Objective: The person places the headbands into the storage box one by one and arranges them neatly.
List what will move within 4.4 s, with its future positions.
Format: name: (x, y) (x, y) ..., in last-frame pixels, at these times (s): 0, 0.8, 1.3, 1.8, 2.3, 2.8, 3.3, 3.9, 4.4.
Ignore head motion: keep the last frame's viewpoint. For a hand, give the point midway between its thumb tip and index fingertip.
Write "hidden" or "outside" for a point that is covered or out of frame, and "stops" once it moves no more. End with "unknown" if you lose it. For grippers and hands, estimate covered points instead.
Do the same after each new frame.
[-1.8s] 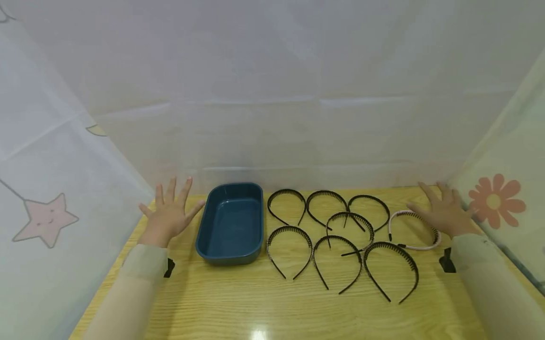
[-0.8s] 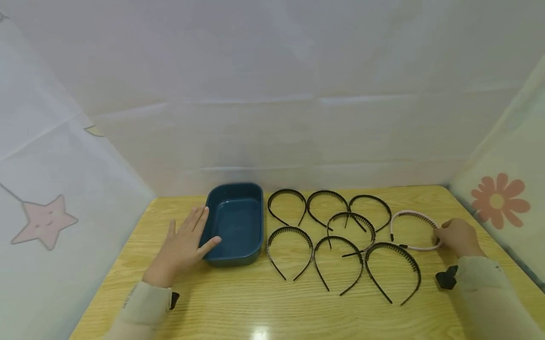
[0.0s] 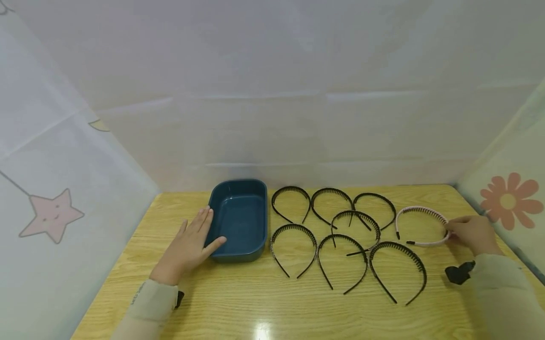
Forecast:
pink toothed headband: (423, 226) (427, 213) (415, 202) (390, 199) (369, 196) (346, 190) (317, 187) (285, 190) (263, 198)
right hand: (440, 225) (445, 207) (431, 200) (407, 197) (387, 193) (362, 186) (333, 183) (300, 183) (276, 187)

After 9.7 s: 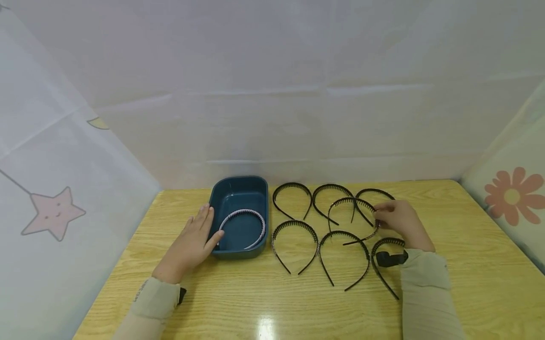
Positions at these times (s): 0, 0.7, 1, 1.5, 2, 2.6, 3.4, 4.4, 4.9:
black headband with pink decorations: (353, 221) (329, 211) (310, 206) (284, 197) (259, 201) (242, 209) (240, 218) stops
right hand: (366, 211) (343, 202) (327, 200) (299, 191) (273, 191) (253, 198) (245, 204) (282, 203) (321, 200)

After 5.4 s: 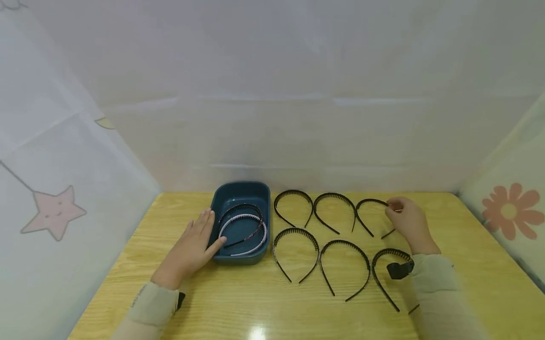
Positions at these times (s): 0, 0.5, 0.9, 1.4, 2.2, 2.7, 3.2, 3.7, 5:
thin black toothed headband: (377, 218) (377, 218) (377, 219) (377, 219) (384, 215) (376, 205) (345, 190) (305, 193) (243, 220)
right hand: (380, 205) (391, 215) (387, 228) (390, 222) (397, 206) (389, 196) (361, 188) (323, 193) (254, 214)

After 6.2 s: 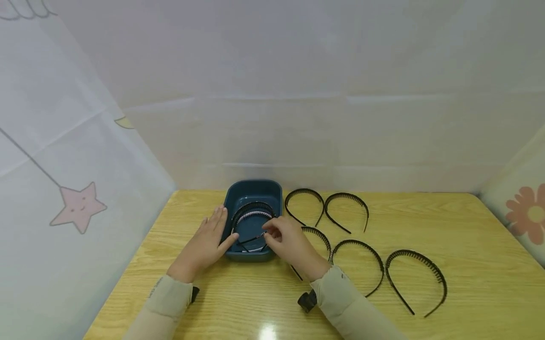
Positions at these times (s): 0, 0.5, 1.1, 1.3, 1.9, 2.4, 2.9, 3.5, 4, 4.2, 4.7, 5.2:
large black toothed headband: (416, 280) (416, 280) (416, 280) (416, 280) (416, 280) (416, 281) (415, 280) (421, 258) (411, 238) (405, 231) (386, 221) (356, 222)
right hand: (257, 234) (285, 238) (355, 233) (372, 237) (405, 252) (413, 257) (413, 252) (422, 230) (419, 218) (416, 215) (405, 212) (375, 213)

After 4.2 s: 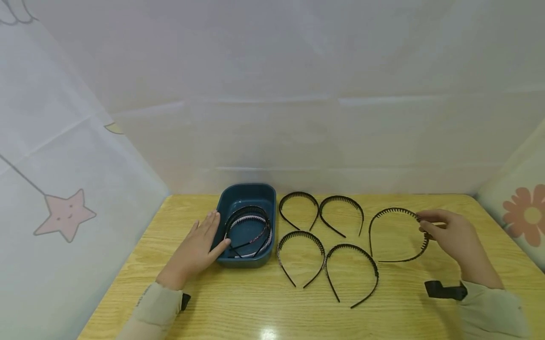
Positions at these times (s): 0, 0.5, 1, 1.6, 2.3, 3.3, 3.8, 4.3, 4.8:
large black toothed headband: (399, 235) (380, 225) (349, 226) (317, 220) (277, 216) (252, 211) (250, 213) (249, 217) (249, 218)
right hand: (410, 218) (399, 215) (369, 217) (336, 211) (295, 206) (266, 203) (260, 203) (258, 208) (272, 217)

